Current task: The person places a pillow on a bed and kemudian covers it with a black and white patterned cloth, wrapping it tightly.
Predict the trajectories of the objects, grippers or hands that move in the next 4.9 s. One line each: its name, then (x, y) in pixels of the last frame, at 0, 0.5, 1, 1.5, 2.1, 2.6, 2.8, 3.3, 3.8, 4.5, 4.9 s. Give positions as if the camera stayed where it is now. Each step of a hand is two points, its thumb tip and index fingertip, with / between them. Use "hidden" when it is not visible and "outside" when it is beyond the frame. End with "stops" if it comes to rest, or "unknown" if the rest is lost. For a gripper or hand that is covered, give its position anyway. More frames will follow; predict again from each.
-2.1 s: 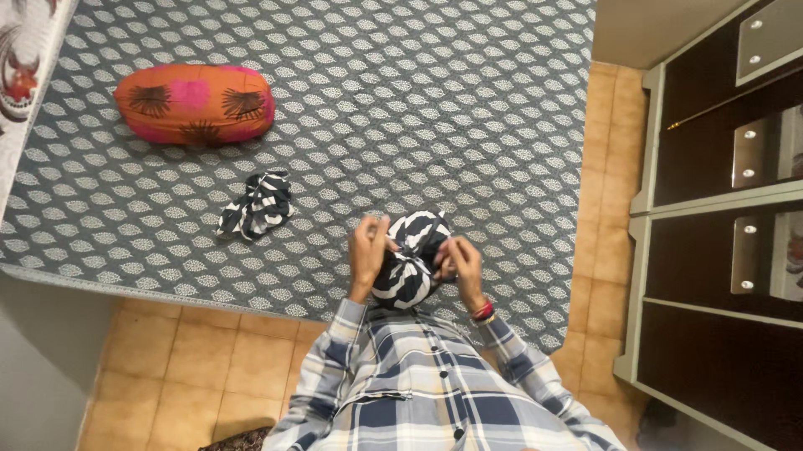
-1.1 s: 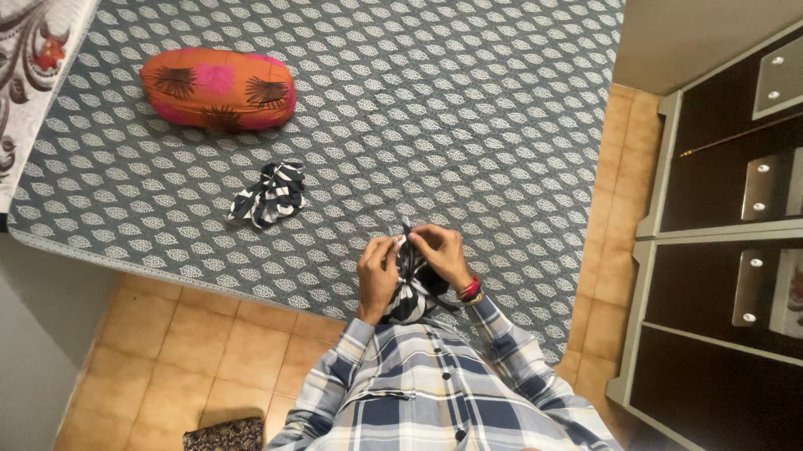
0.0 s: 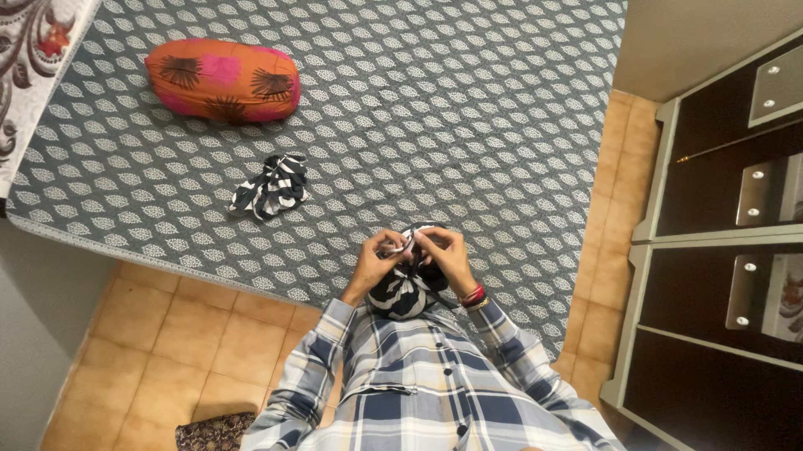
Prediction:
left hand: (408, 253)/(400, 248) (399, 242)/(394, 225) (401, 242)/(398, 224) (410, 245)/(406, 235) (409, 265)/(410, 268) (401, 281)/(396, 283) (401, 282)/(393, 282) (382, 267)/(382, 257) (385, 253)/(382, 251) (414, 258)/(419, 252) (423, 276)/(427, 248)
right hand: (419, 238)/(414, 237) (409, 251)/(408, 243) (413, 263)/(413, 257) (417, 242)/(414, 239) (417, 274)/(413, 271) (411, 301)/(402, 296) (409, 288)/(404, 286) (420, 299)/(432, 283) (447, 290)/(456, 291) (445, 253)/(429, 245) (436, 256)/(436, 246)

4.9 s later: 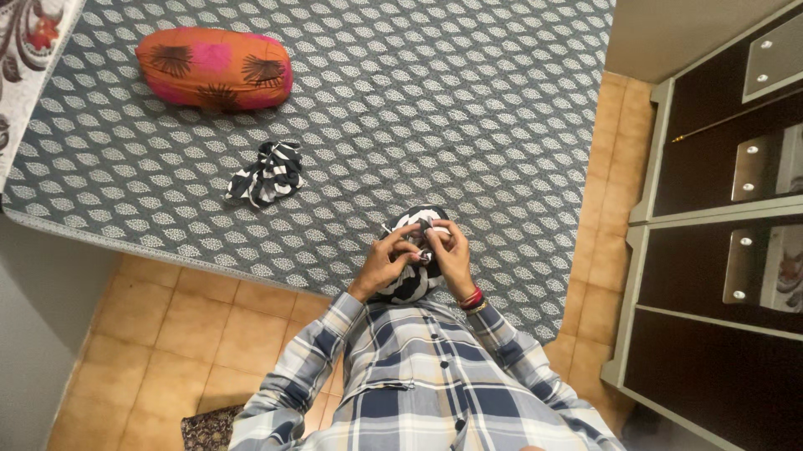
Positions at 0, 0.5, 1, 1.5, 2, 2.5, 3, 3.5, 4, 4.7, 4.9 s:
bolster pillow in black and white cover: (413, 253) (411, 256) (410, 253) (414, 251) (409, 246) (404, 236) (388, 233) (398, 223) stops
left hand: (416, 254)/(419, 226) (410, 246)/(407, 241) (410, 250)/(402, 246) (397, 246)/(406, 238) (405, 233)/(397, 234) (393, 215)/(387, 206) (406, 228)/(407, 216) (398, 231)/(396, 217) (395, 226)/(394, 220) (391, 233)/(393, 228) (398, 238)/(401, 234)
right hand: (429, 234)/(428, 225) (435, 234)/(431, 229) (417, 242)/(415, 235) (414, 265)/(414, 251) (421, 246)/(417, 245) (417, 250)/(413, 241) (396, 228)/(399, 210) (401, 203)/(400, 195) (406, 200)/(404, 192) (404, 227)/(397, 215) (400, 224)/(397, 211)

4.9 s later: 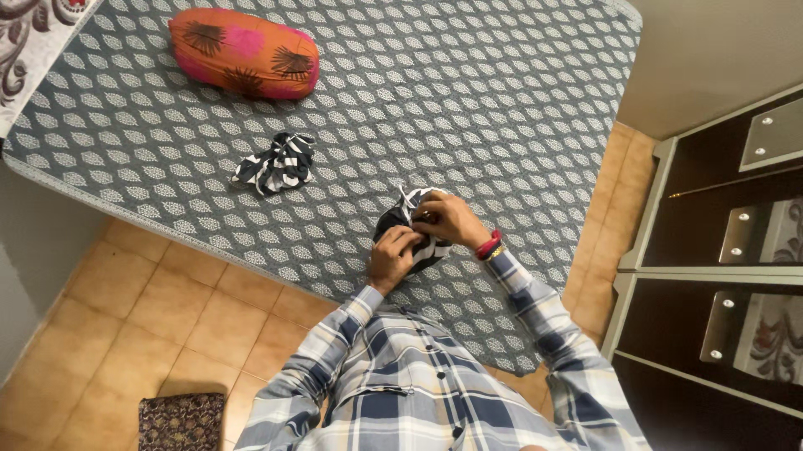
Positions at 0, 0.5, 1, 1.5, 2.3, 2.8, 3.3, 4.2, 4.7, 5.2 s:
bolster pillow in black and white cover: (413, 231) (412, 232) (406, 239) (405, 245) (409, 237) (396, 223) (308, 148) outside outside outside
left hand: (413, 242)/(416, 237) (411, 239)/(413, 232) (405, 238)/(403, 233) (393, 252)/(396, 243) (412, 229)/(388, 198) (393, 223)/(367, 185) (258, 136)/(218, 93) outside outside outside
right hand: (417, 228)/(415, 215) (423, 224)/(416, 213) (410, 223)/(407, 214) (408, 243)/(397, 232) (414, 246)/(406, 233) (420, 224)/(428, 200) (391, 168)/(382, 163) outside outside outside

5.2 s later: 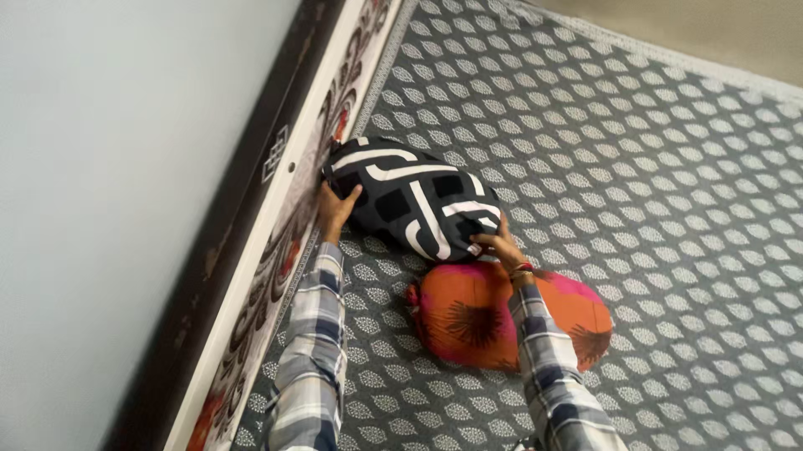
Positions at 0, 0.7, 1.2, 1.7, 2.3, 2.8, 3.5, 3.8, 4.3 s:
bolster pillow in black and white cover: (413, 199) (426, 226) stops
black and white patterned cloth cover: (506, 437) (506, 437) (506, 368) (540, 384) (554, 409) (651, 392) (607, 396) (638, 395) (677, 396)
left hand: (361, 186)/(326, 176) (415, 300)/(398, 292) (513, 425)/(499, 386) outside outside outside outside outside outside
right hand: (474, 241)/(490, 212) (563, 386)/(585, 377) (582, 418)/(564, 424) outside outside outside outside outside outside

